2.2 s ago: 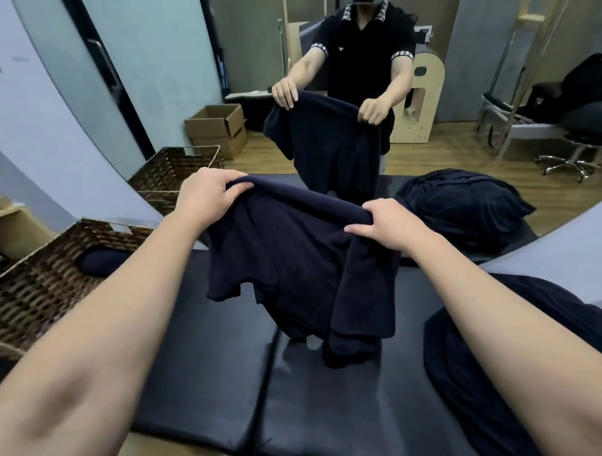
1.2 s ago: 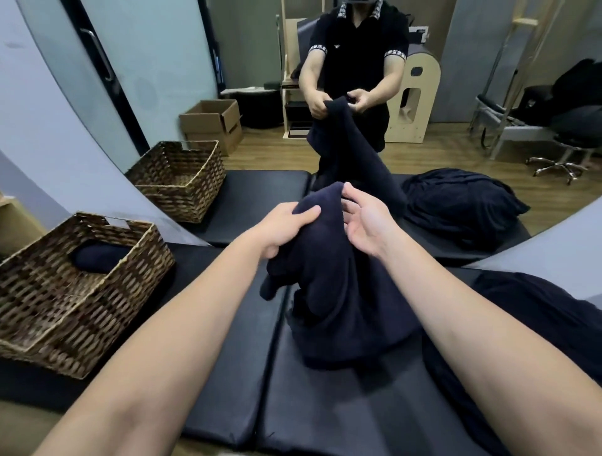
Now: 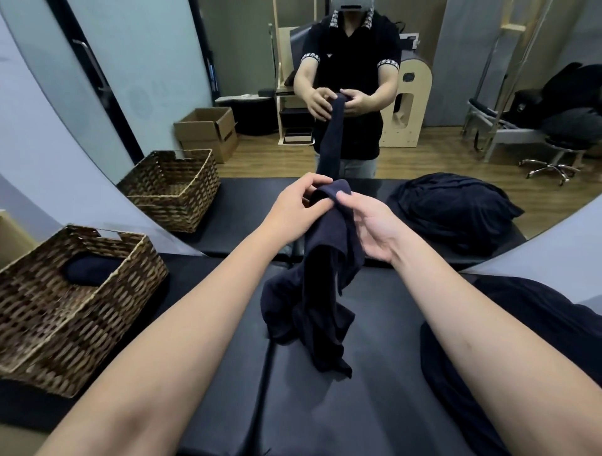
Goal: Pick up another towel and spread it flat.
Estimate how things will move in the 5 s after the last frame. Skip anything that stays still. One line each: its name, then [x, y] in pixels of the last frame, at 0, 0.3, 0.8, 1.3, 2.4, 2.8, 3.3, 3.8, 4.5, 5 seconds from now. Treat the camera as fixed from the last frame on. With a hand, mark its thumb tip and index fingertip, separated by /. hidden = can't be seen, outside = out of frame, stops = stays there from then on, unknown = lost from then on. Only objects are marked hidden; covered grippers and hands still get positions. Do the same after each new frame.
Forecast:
navy towel with white logo: [318, 282] [318, 278] [320, 277] [321, 288] [321, 284] [324, 280] [324, 280] [319, 284] [323, 290] [328, 293]
left hand: [330, 201]/[333, 186] [306, 194]/[310, 200] [312, 189]/[314, 210] [331, 208]/[329, 205] [324, 202]/[338, 210] [302, 186]/[311, 200] [295, 172]/[299, 187] [315, 181]/[318, 197] [333, 193]/[336, 204] [329, 197]/[336, 210]
right hand: [335, 198]/[319, 196] [333, 219]/[334, 214] [357, 212]/[357, 226] [343, 213]/[336, 209] [352, 207]/[345, 205] [369, 196]/[365, 212] [376, 192]/[388, 211] [347, 185]/[333, 191] [338, 184]/[328, 193] [342, 195]/[347, 200]

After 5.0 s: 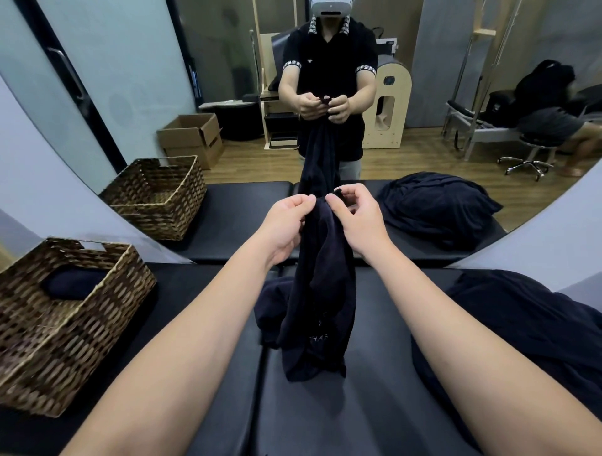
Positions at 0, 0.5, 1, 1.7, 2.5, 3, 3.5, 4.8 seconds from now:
navy towel with white logo: [318, 293] [318, 295] [316, 290] [292, 247] [275, 237] [287, 278] [294, 289] [278, 265]
left hand: [316, 198]/[323, 211] [334, 202]/[326, 200] [323, 171]/[322, 188] [218, 58]/[224, 72] [176, 52]/[179, 77] [278, 135]/[263, 148] [266, 137]/[261, 149] [196, 40]/[209, 44]
right hand: [328, 197]/[333, 201] [338, 181]/[348, 199] [326, 177]/[335, 184] [306, 229]/[314, 237] [326, 180]/[336, 174] [274, 142]/[281, 160] [277, 144]/[279, 156] [233, 186]/[234, 181]

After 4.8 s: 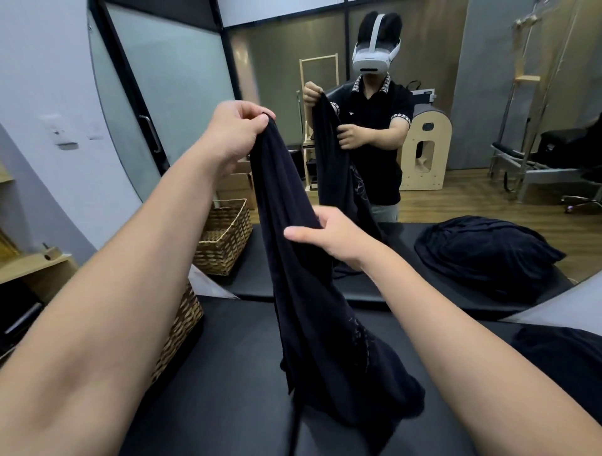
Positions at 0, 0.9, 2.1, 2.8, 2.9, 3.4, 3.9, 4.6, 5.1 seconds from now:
navy towel with white logo: [322, 306] [250, 260] [263, 267] [273, 317] [264, 338] outside outside [329, 383] [342, 369]
left hand: [264, 120]/[274, 123] [124, 42]/[141, 32] [125, 20]/[145, 13] outside outside unknown
right hand: [285, 233]/[285, 228] [337, 339]/[350, 328] [398, 293]/[392, 292] [461, 283]/[457, 282] [482, 284]/[478, 284] unknown

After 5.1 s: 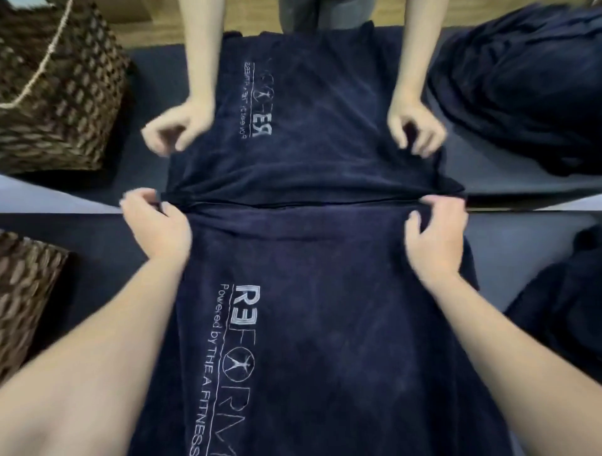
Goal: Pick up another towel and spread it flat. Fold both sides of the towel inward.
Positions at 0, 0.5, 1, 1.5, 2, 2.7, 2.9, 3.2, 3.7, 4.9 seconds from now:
navy towel with white logo: [325, 343] [325, 342] [317, 384] [315, 447] outside outside outside outside outside outside
left hand: [171, 212]/[168, 203] [211, 260]/[196, 242] [187, 362]/[178, 350] outside outside outside outside outside outside outside
right hand: [409, 221]/[416, 210] [383, 241]/[401, 219] [309, 359]/[317, 332] outside outside outside outside outside outside [110, 455]/outside

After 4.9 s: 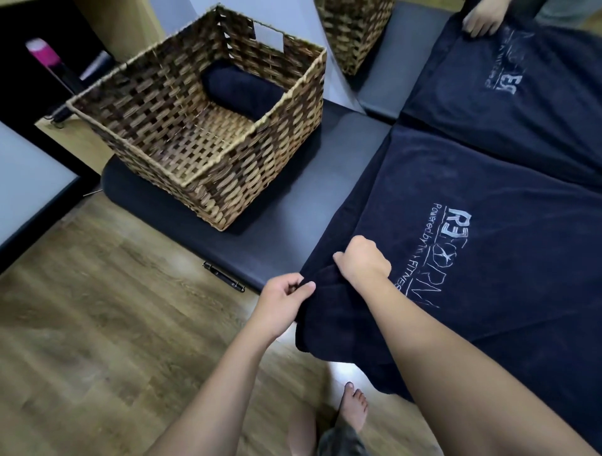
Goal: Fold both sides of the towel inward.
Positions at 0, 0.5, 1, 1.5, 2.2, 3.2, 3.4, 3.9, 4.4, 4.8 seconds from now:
navy towel with white logo: [484, 296] [466, 276] [465, 275] [485, 298] [458, 317] [485, 345] [490, 349] [486, 343] [512, 347] outside
left hand: [315, 284]/[297, 301] [288, 295]/[276, 304] [304, 309]/[289, 318] [308, 322]/[306, 320] [302, 329]/[292, 318] [321, 328]/[326, 348] [318, 317]/[330, 327] [334, 289]/[341, 302] [390, 217]/[397, 229] outside
right hand: [341, 253]/[352, 259] [327, 227]/[333, 234] [320, 268]/[322, 257] [331, 325]/[331, 327] [467, 411]/[443, 423] [273, 358]/[306, 333] [324, 347]/[329, 324] [311, 376]/[311, 340] [364, 381]/[370, 335] outside

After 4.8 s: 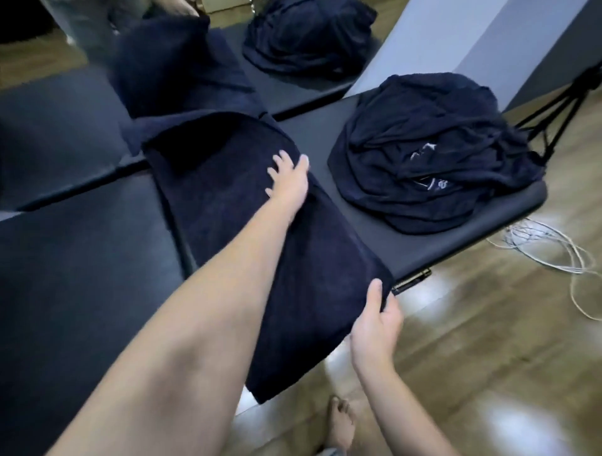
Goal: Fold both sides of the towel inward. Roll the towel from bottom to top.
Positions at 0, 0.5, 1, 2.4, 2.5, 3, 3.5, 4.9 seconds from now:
navy towel with white logo: [273, 249] [284, 242] [271, 225] [258, 207] [260, 212] [275, 235] [284, 251] [278, 230]
left hand: [294, 176]/[287, 165] [323, 223]/[310, 206] [213, 186]/[193, 185] [243, 183]/[232, 174] [261, 214]/[250, 202] [260, 324]/[227, 323] [265, 367]/[265, 367] [277, 330]/[265, 305]
right hand: [376, 282]/[362, 279] [384, 306]/[386, 307] [297, 189]/[296, 186] [257, 183]/[260, 174] [269, 206]/[271, 196] [347, 273]/[367, 249] [377, 291]/[384, 297] [353, 287]/[344, 269]

